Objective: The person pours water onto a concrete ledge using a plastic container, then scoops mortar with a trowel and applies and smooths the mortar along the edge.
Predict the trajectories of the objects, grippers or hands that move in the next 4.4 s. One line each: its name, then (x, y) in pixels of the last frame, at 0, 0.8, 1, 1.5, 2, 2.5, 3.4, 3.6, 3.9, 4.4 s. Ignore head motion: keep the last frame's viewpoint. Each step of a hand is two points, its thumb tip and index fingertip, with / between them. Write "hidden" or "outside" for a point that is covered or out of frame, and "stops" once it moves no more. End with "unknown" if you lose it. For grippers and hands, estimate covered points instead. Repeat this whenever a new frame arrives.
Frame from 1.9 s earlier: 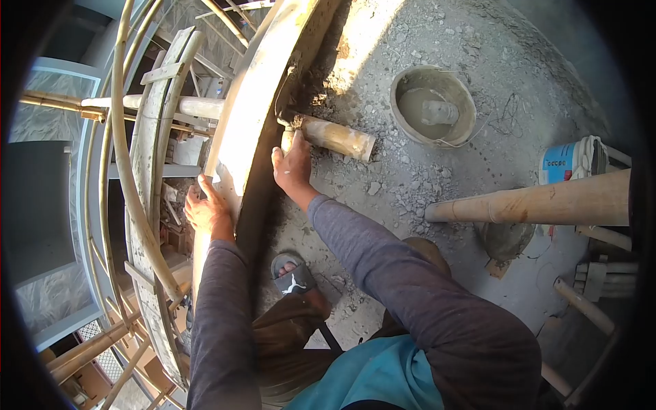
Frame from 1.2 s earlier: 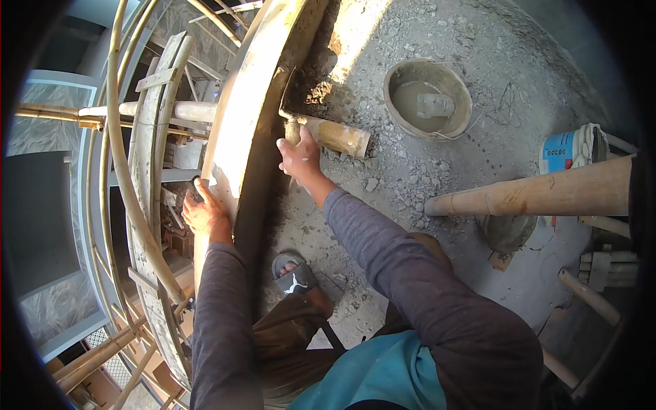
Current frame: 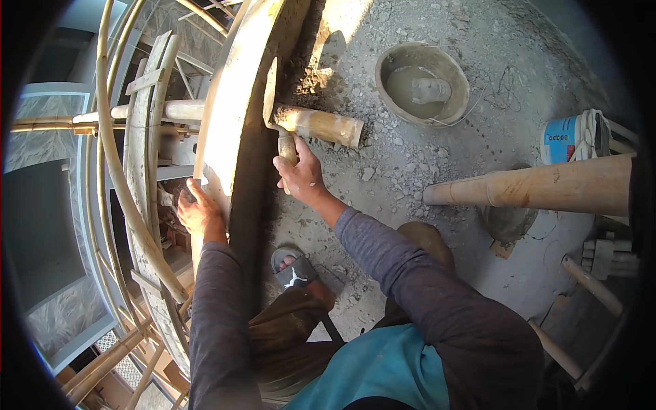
metal trowel with wooden handle: (272, 119) (269, 155) (253, 152) (276, 120) (259, 152) (263, 186) (247, 232) (257, 215) (244, 220) (247, 188)
right hand: (277, 155)/(285, 133) (272, 190)/(285, 164) (260, 189)/(273, 162) (277, 154)/(292, 133) (273, 182)/(280, 156) (270, 218)/(278, 195) (257, 260)/(265, 233) (255, 244)/(265, 222) (251, 251)/(259, 224) (248, 218)/(259, 197)

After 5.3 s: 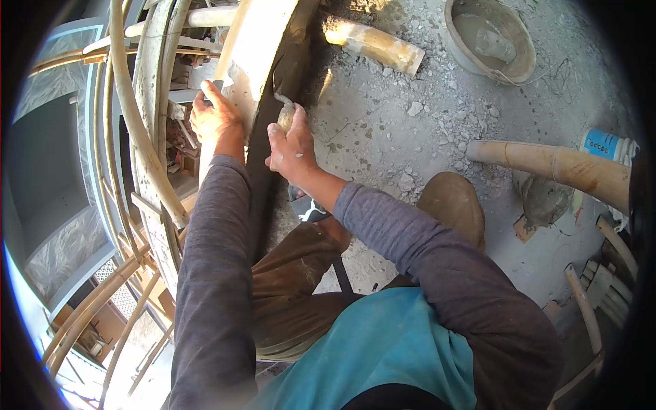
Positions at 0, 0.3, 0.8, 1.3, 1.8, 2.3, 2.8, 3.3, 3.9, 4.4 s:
metal trowel with wooden handle: (279, 96) (262, 197) (281, 149) (272, 141) (269, 176) (268, 210) (276, 167) (277, 210) (269, 219) (254, 235)
left hand: (205, 79)/(200, 93) (207, 78)/(202, 90) (205, 80)/(202, 90) (205, 78)/(204, 91) (203, 79)/(201, 92) (203, 80)/(204, 91) (194, 92)/(197, 90) (213, 129)/(190, 128) (203, 141)/(190, 139) (191, 151)/(186, 140)
right hand: (271, 128)/(292, 108) (256, 206)/(265, 202) (278, 180)/(285, 162) (273, 175)/(287, 151) (264, 198)/(277, 181) (265, 232)/(270, 224) (273, 199)/(281, 179) (272, 222)/(276, 219) (268, 244)/(273, 226) (259, 263)/(257, 238)

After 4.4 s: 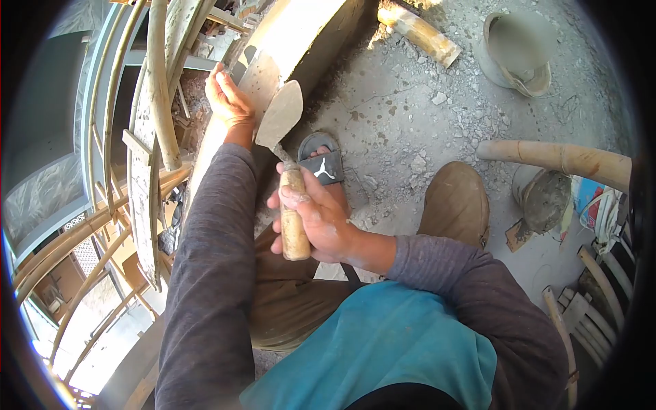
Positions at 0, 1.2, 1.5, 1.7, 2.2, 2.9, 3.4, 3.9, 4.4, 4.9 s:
metal trowel with wooden handle: (283, 157) (311, 137) (268, 146) (266, 165) (312, 66) (349, 150) (458, 168) (556, 283) (562, 250) (550, 202)
left hand: (223, 71)/(219, 61) (219, 71)/(219, 61) (207, 76)/(211, 63) (206, 77)/(211, 64) (216, 76)/(215, 66) (235, 63)/(225, 57) (252, 63)/(239, 54) (263, 63)/(245, 50) (267, 67)/(250, 51) (269, 66)/(261, 49)
right hand: (284, 187)/(281, 166) (313, 158)/(320, 144) (262, 162)/(271, 153) (259, 171)/(260, 173) (312, 80)/(300, 75) (359, 165)/(345, 163) (468, 204)/(479, 181) (531, 284)/(534, 288) (548, 275)/(552, 280) (539, 213)/(538, 221)

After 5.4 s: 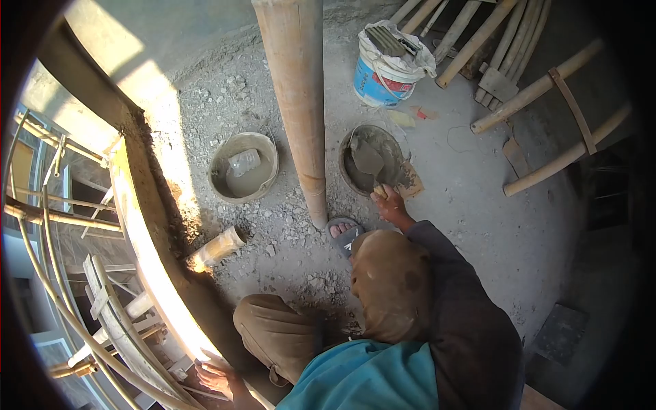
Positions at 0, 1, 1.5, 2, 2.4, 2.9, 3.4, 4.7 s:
metal trowel with wooden handle: (371, 169) (266, 199) (175, 224) (174, 238) (170, 237) (162, 248) (162, 227) (171, 243)
left hand: (207, 361)/(195, 363) (154, 294)/(146, 306) (155, 292)/(148, 304) stops
right hand: (372, 193)/(377, 191) (298, 256)/(299, 233) (188, 255)/(196, 243) (187, 257)/(194, 247) (182, 253)/(186, 241) (179, 265)/(178, 244) (174, 244)/(177, 229) (183, 263)/(186, 247)

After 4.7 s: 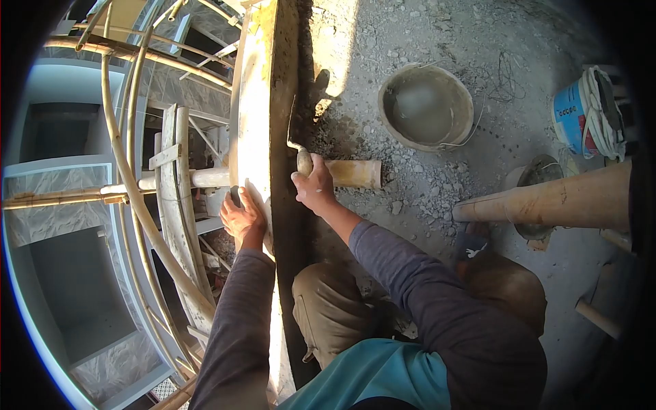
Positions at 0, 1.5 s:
metal trowel with wooden handle: (292, 140) (280, 163)
right hand: (296, 172)/(308, 154) (290, 194)/(304, 167)

